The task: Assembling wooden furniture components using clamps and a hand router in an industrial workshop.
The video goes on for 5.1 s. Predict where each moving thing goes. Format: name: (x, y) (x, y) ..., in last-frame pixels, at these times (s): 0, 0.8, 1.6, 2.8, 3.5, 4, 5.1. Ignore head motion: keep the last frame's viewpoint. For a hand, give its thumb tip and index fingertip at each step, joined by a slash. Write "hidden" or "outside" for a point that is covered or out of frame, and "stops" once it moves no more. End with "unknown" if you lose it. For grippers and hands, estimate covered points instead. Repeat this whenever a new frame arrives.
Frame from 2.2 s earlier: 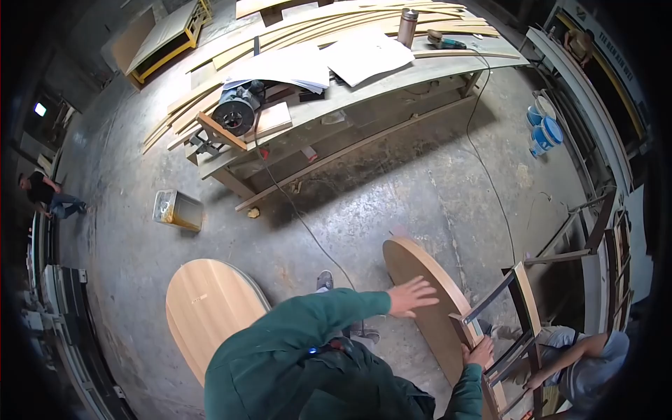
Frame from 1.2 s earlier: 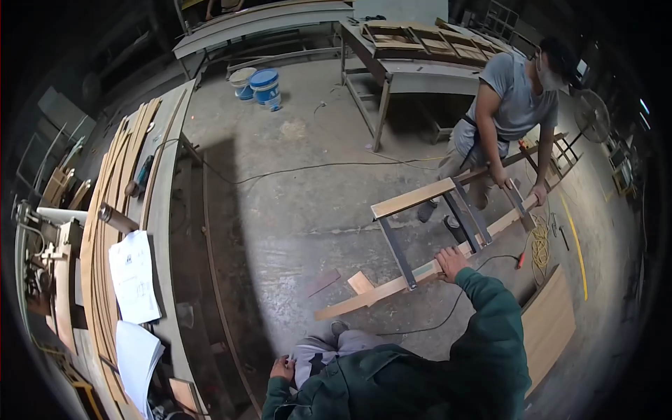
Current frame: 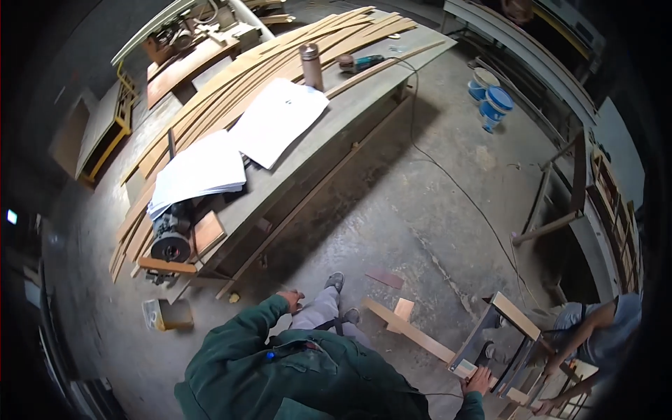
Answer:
metal C-clamp: hidden hidden (220, 147) (221, 139) (224, 118) (339, 179) (371, 291)
stack of white papers: (200, 171) (197, 171) (275, 115) (173, 103) hidden hidden hidden
left hand: (301, 307)/(304, 298) (207, 189)/(199, 200) (281, 165)/(275, 136) (217, 137)/(213, 121) (232, 122)/(230, 120) (330, 206)/(338, 192) (407, 273)/(413, 265)
right hand: (465, 380)/(482, 367) (466, 374)/(487, 364) (471, 380)/(487, 373) (462, 388)/(476, 374) (464, 382)/(473, 373) (456, 378)/(471, 366) (399, 322)/(399, 311)

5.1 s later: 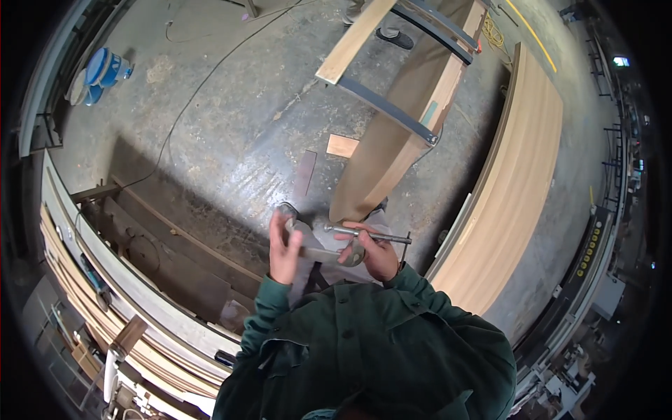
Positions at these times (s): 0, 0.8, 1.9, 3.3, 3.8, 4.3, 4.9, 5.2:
metal C-clamp: (328, 253) (282, 258) (361, 179) (361, 150) (362, 148) (360, 148) (361, 149) (353, 184)
left hand: (298, 231)/(286, 215) (239, 217)/(257, 213) (328, 147)/(325, 141) (341, 109)/(344, 113) (341, 112)/(343, 108) (337, 109)/(344, 106) (336, 107)/(343, 107) (324, 141)/(331, 143)
right hand: (365, 231)/(349, 223) (327, 250)/(327, 236) (409, 184)/(397, 174) (409, 154)/(403, 156) (410, 153)/(405, 155) (408, 153)/(402, 153) (410, 154)/(403, 152) (402, 180)/(397, 173)

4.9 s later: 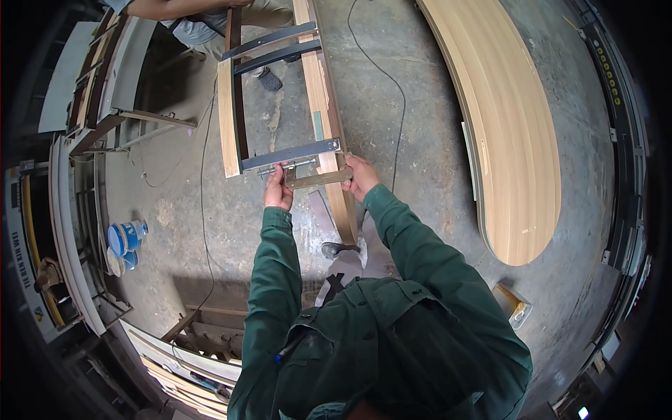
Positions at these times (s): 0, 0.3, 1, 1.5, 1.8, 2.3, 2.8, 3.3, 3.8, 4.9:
metal C-clamp: (317, 180) (328, 212) (319, 272) (325, 273) (326, 270) (320, 293) (330, 285) (371, 269) (381, 215) (351, 185)
reddish-brown wood block: (321, 212) (321, 212) (321, 212) (322, 213) (325, 210) (297, 278) (298, 307) (324, 281) (306, 214) (320, 145)
left hand: (274, 167)/(279, 162) (284, 199)/(291, 195) (323, 271)/(321, 267) (332, 278)/(335, 279) (332, 279)/(334, 279) (312, 291)/(321, 278) (295, 311)/(302, 298) (325, 293)/(328, 276) (307, 218)/(296, 202) (316, 161)/(317, 152)
right hand: (349, 156)/(343, 159) (352, 186)/(347, 181) (309, 247)/(309, 235) (321, 225)/(335, 207) (326, 221)/(335, 200) (323, 287)/(311, 266) (340, 280)/(348, 294) (381, 240)/(369, 245) (413, 184)/(402, 187) (379, 152)/(368, 160)

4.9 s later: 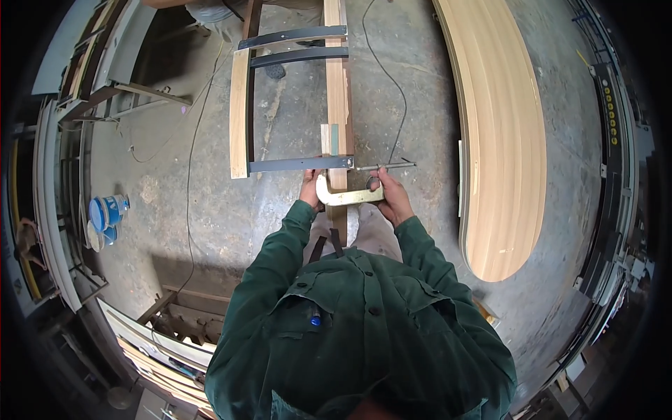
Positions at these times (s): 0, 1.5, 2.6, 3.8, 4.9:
reddish-brown wood block: (324, 150) (318, 164) stops
left hand: (319, 166)/(321, 157) (312, 174)/(314, 174) (310, 170)/(312, 169) (309, 167)/(311, 163) (310, 165)/(316, 165)

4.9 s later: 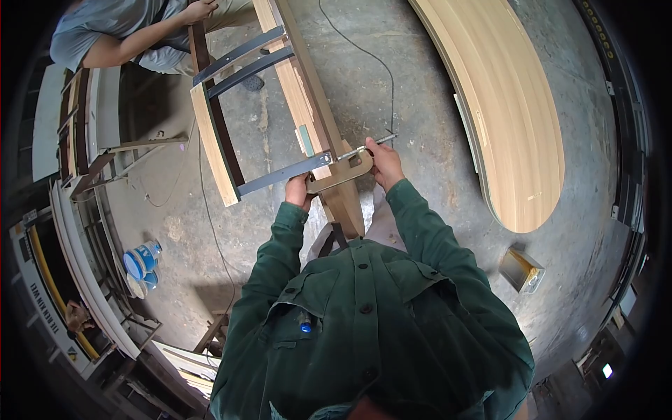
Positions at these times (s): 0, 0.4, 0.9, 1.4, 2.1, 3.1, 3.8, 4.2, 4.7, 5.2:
metal C-clamp: (341, 178) (342, 178) (342, 178) (344, 178) (344, 179) (341, 178) (348, 177) (350, 176) (349, 183) (362, 192)
left hand: (303, 167)/(310, 164) (303, 168)/(309, 165) (304, 169)/(309, 166) (306, 168)/(311, 166) (307, 170)/(312, 167) (304, 172)/(310, 169) (316, 178)/(322, 174) (318, 177)/(324, 174) (322, 188)/(319, 182) (318, 149)/(307, 156)
right hand: (369, 138)/(367, 146) (370, 137)/(366, 146) (376, 140)/(371, 151) (395, 133)/(396, 130) (390, 134)/(395, 140) (387, 128)/(389, 119) (384, 121)/(389, 132) (384, 130)/(386, 134) (392, 126)/(390, 138) (394, 129)/(392, 141)

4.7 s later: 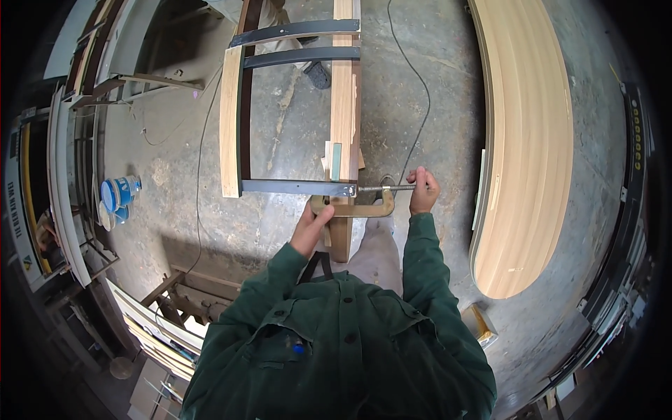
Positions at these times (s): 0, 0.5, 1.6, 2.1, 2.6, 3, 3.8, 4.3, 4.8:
metal C-clamp: (359, 210) (367, 223) (380, 230) (387, 229) (385, 227) (374, 219) (361, 207) stops
reddish-brown wood block: (327, 181) (327, 177) (330, 170) (330, 169) (330, 168) (318, 195) (326, 184) stops
small green block: (336, 161) (336, 161) (336, 161) (336, 161) (340, 156) (302, 172) (307, 201) stops
left hand: (332, 209)/(329, 198) (344, 169)/(329, 171) (347, 169)/(335, 175) (348, 170)/(339, 175) (347, 169)/(337, 174) (310, 182)/(309, 179) (328, 199)/(330, 194) stops
right hand: (422, 169)/(414, 179) (423, 174)/(416, 184) (429, 178)/(420, 187) (431, 177)/(422, 188) (431, 176)/(422, 187) (429, 172)/(419, 182) (425, 165)/(414, 178) (415, 165)/(412, 182) (423, 184)/(411, 184)

